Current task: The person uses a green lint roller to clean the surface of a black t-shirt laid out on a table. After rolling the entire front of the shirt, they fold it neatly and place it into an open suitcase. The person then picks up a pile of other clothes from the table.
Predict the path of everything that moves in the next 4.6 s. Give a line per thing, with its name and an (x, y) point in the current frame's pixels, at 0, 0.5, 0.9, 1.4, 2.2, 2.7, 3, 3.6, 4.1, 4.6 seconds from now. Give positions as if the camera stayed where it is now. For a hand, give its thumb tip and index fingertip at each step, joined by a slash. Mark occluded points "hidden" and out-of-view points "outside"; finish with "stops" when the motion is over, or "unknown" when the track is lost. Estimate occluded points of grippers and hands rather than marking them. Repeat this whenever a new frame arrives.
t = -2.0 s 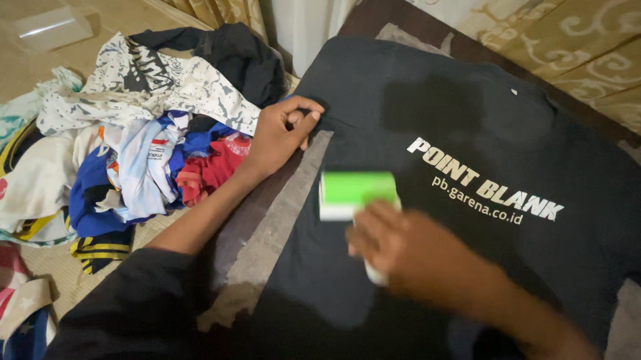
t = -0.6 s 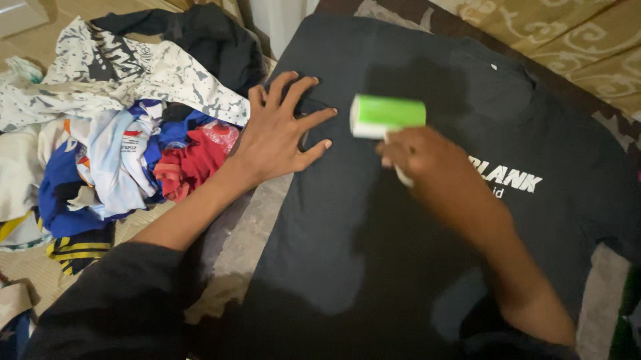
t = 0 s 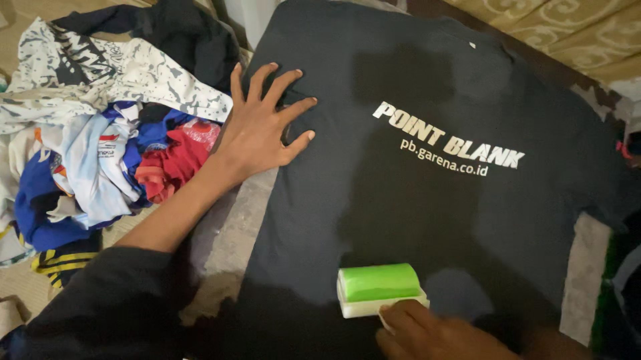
green and white lint roller: (381, 293) (382, 166) (368, 318) (345, 202) (302, 201) (330, 195) (363, 121) (311, 273) (305, 192) (312, 269)
left hand: (309, 138)/(310, 105) (314, 129)/(319, 105) (310, 131)/(316, 113) (292, 126)/(295, 108) (269, 118)/(293, 113) (269, 114)/(292, 110) (270, 114)/(292, 111) (268, 114)/(293, 111) (273, 112)/(293, 110) (275, 110)/(296, 108)
right hand: (393, 344)/(389, 326) (385, 217)/(375, 195) outside (358, 256)/(346, 241) (331, 244)/(305, 233) (333, 240)/(315, 223) (361, 165)/(347, 152) (341, 330)/(322, 321) (318, 249)/(302, 240) (327, 338)/(311, 319)

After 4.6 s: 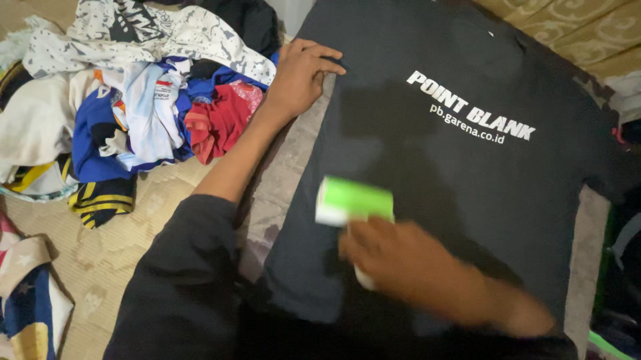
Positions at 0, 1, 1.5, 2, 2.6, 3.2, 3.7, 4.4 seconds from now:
green and white lint roller: (355, 205) (459, 186) (524, 175) (526, 182) (450, 301) (546, 184) (420, 233) (407, 260)
left hand: (322, 73)/(341, 72) (391, 100)/(394, 92) (473, 120)/(489, 101) (473, 131)/(477, 109) (471, 133)/(476, 112) (468, 131)/(473, 110) (463, 131)/(468, 108) (461, 129)/(467, 108)
right hand: (366, 265)/(352, 248) (474, 246)/(457, 216) (520, 201)/(516, 192) (523, 223)/(504, 197) (477, 359)/(458, 328) (520, 225)/(520, 210) (443, 306)/(406, 257) (439, 320)/(401, 285)

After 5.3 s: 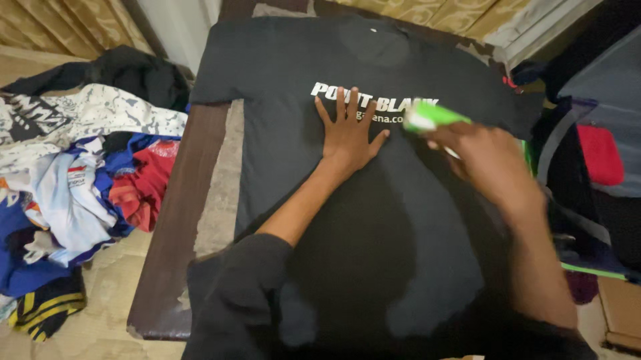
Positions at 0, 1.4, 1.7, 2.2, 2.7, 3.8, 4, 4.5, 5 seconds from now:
green and white lint roller: (437, 121) (427, 74) (407, 142) (497, 162) (553, 167) (543, 182) stops
black Point Blank t-shirt: (369, 170) (369, 170) (369, 170) (369, 170) (369, 170) (369, 170) (365, 174) (356, 166) (375, 155)
left hand: (386, 134)/(370, 103) (369, 122)/(361, 97) (370, 123)/(361, 96) (371, 122)/(369, 98) (376, 117)/(374, 93) (429, 124)/(424, 96) (467, 122)/(468, 95) (487, 116)/(482, 93) (455, 39)/(474, 51)
right hand: (444, 154)/(425, 136) (424, 112)/(414, 100) (418, 184)/(401, 174) (529, 221)/(510, 193) (536, 210)/(537, 192) (502, 142)/(508, 134) (524, 116)/(529, 110) (510, 116)/(528, 104) (492, 92)/(482, 72)

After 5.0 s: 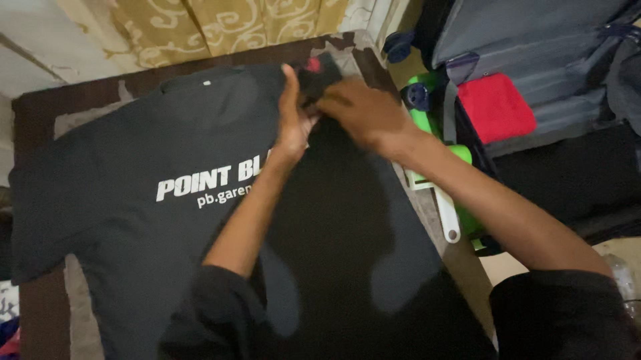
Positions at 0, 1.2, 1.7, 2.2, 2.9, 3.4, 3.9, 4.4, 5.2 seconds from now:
black Point Blank t-shirt: (260, 225) (265, 241) (260, 257) (243, 263) (234, 260) (262, 233) (263, 239) (262, 238) (270, 243)
left hand: (285, 77)/(318, 72) (276, 174)/(262, 143) (117, 227)/(83, 210) (90, 253)/(78, 264) (132, 229)/(119, 216) (198, 234)/(197, 220) (183, 236)/(181, 222) (188, 251)/(185, 235) (191, 239)/(175, 197)
right hand: (346, 116)/(323, 103) (287, 170)/(275, 138) (160, 240)/(144, 223) (50, 213)/(34, 193) (129, 133)/(117, 126) (194, 162)/(192, 136) (211, 160)/(204, 149) (253, 148)/(240, 156) (196, 170)/(181, 135)

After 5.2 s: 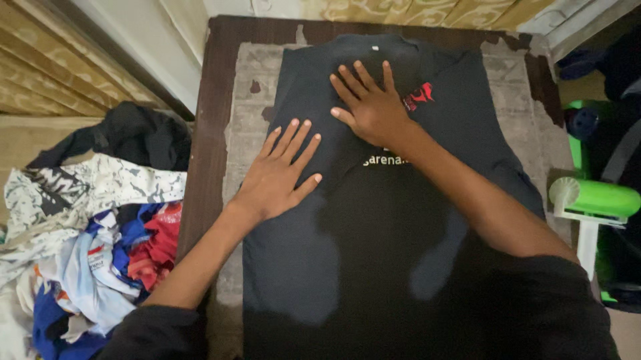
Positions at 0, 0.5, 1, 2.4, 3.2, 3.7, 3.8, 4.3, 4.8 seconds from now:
black Point Blank t-shirt: (389, 205) (380, 197) (388, 185) (390, 235) (382, 183) (389, 214) (389, 215) (387, 212) (385, 198)
left hand: (319, 176)/(316, 134) (309, 89)/(302, 55) (308, 69)/(307, 45) (292, 186)/(288, 172) (280, 41)/(264, 28) (259, 157)/(265, 142) (265, 163)/(271, 148) (290, 122)/(281, 85) (282, 117)/(275, 87)
right hand: (334, 116)/(333, 79) (410, 79)/(406, 48) (447, 67)/(455, 50) (481, 193)/(466, 164) (481, 61)/(499, 51) (512, 171)/(496, 151) (501, 185)/(486, 162) (480, 142)/(497, 105) (484, 100)/(494, 98)

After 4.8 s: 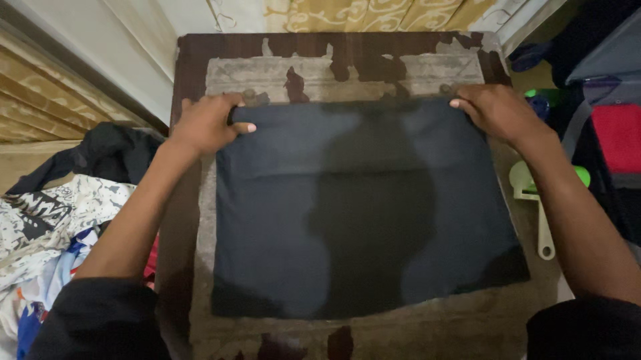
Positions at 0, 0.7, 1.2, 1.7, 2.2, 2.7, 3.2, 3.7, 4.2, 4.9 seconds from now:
black Point Blank t-shirt: (361, 207) (361, 205) (356, 190) (356, 222) (357, 221) (357, 221) (358, 215) (353, 134) (354, 153) (355, 185)
left hand: (252, 130)/(245, 101) (250, 126)/(236, 113) (245, 111)/(231, 88) (216, 219)/(234, 197) (287, 187)/(279, 159) (303, 190)/(302, 155) (256, 179)/(243, 146) (235, 112)/(219, 89) (233, 195)/(243, 167) (214, 174)/(227, 153)
right hand: (453, 105)/(464, 103) (456, 106)/(458, 101) (463, 110)/(473, 96) (494, 203)/(486, 181) (433, 199)/(434, 173) (389, 185)/(378, 154) (447, 171)/(453, 141) (472, 115)/(493, 95) (477, 181)/(471, 147) (495, 195)/(477, 171)

